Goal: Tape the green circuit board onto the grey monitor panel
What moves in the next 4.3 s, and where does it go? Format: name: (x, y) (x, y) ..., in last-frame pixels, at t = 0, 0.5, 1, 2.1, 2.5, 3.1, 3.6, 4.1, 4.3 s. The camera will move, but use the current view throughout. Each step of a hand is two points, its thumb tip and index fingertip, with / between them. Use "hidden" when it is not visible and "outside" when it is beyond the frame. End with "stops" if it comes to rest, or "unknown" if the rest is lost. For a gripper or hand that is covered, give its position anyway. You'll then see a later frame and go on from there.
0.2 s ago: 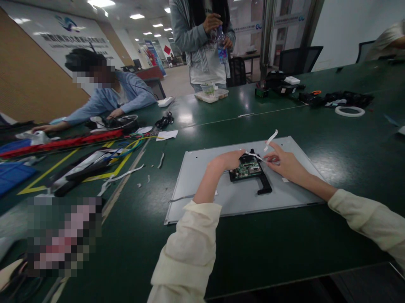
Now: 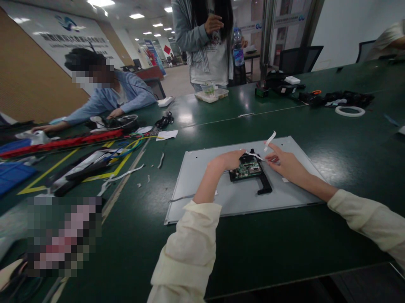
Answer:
white tape strip: (270, 140) (270, 140) (269, 140) (261, 155) (253, 152) (263, 154) (261, 157) (257, 156) (263, 151)
right hand: (269, 163)/(265, 145) (272, 158)/(266, 144) (271, 156)/(264, 144) (272, 165)/(261, 159) (273, 167)/(260, 162) (272, 166)/(261, 159) (273, 167)/(260, 160) (270, 167)/(258, 161) (269, 169)/(261, 157)

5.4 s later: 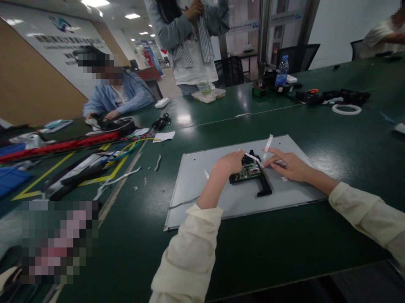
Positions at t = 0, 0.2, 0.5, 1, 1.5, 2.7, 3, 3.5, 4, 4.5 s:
white tape strip: (268, 144) (268, 143) (272, 166) (266, 173) (267, 178) (262, 184) hidden hidden hidden hidden
white tape strip: (207, 174) (207, 174) (207, 174) (207, 174) (207, 174) (207, 174) (210, 185) (211, 186) (211, 181) (211, 190)
left hand: (238, 164)/(246, 154) (240, 161)/(246, 153) (254, 145)/(257, 146) (262, 173)/(256, 183) (261, 178)/(256, 188) (246, 185)/(245, 189) (205, 165)/(204, 164) (206, 173)/(206, 173) (204, 167)/(203, 162) (203, 173)/(201, 170)
right hand: (273, 167)/(263, 151) (274, 162)/(266, 153) (277, 166)/(280, 173) (270, 174)/(277, 180) (270, 177)/(277, 184) (266, 187)/(262, 182) (262, 204)/(249, 194) (261, 207)/(248, 199) (261, 208)/(248, 201) (244, 213)/(230, 200)

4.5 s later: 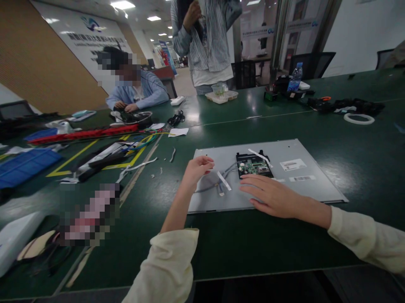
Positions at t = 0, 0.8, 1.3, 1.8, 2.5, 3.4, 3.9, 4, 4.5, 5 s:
left hand: (216, 164)/(214, 162) (219, 172)/(216, 164) (216, 169)/(221, 164) (224, 172)/(226, 173) (225, 176)/(225, 171) (231, 185)/(227, 171) (231, 185)/(227, 171) (231, 185)/(227, 171) (231, 182)/(228, 171) (224, 167)/(223, 164)
right hand: (253, 202)/(240, 190) (233, 209)/(225, 190) (233, 209)/(225, 192) (234, 208)/(226, 195) (239, 211)/(231, 203) (278, 164)/(273, 161) (271, 161)/(261, 158) (272, 161)/(262, 158) (272, 164)/(262, 160) (265, 197)/(250, 176)

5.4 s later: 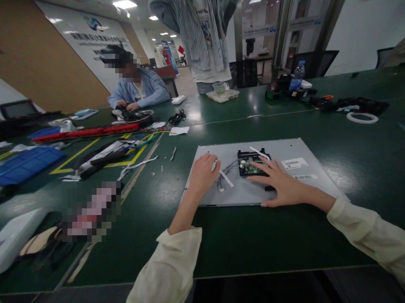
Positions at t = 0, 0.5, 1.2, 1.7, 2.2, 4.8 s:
green circuit board in black bracket: (254, 166) (278, 148) (327, 147) (342, 146) (343, 146) hidden
grey monitor panel: (258, 172) (291, 159) (342, 156) (353, 151) (344, 152) (344, 152)
white tape strip: (260, 153) (290, 141) (351, 143) (367, 140) (370, 150) hidden
white tape strip: (227, 178) (249, 146) (299, 133) (313, 129) stops
left hand: (219, 162)/(219, 162) (219, 164)/(219, 164) (221, 168)/(222, 167) (219, 167)/(221, 167) (219, 168)/(220, 168) (223, 173)/(225, 171)
right hand: (265, 206)/(249, 178) (269, 175)/(272, 154) (303, 158)/(323, 148) (317, 152)/(337, 144) (381, 148)/(380, 144) unknown

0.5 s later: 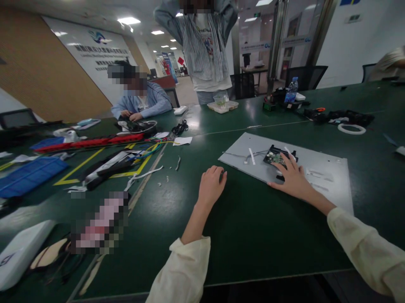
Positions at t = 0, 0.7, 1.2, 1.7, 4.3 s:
green circuit board in black bracket: (278, 158) (323, 157) (336, 155) (338, 155) hidden
grey monitor panel: (291, 168) (336, 165) (345, 162) (337, 163) (337, 163)
white tape strip: (289, 152) (343, 154) (357, 152) (361, 159) hidden
white tape strip: (252, 157) (297, 144) (309, 141) stops
left hand: (225, 174)/(225, 174) (227, 177)/(228, 176) (225, 177)/(227, 177) (225, 178)/(226, 177) (229, 182)/(231, 180)
right hand: (271, 183)/(273, 164) (302, 167)/(320, 157) (314, 161)/(332, 154) (371, 158)/(370, 154) unknown

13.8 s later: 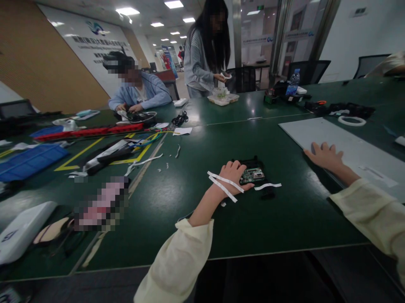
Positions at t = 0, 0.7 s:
green circuit board in black bracket: (252, 174) (247, 162)
grey monitor panel: (344, 154) (322, 160)
white tape strip: (227, 181) (218, 173)
white tape strip: (223, 189) (218, 182)
left hand: (252, 186)/(246, 169) (248, 173)/(240, 160)
right hand: (305, 150)/(313, 146) (286, 169)/(283, 157)

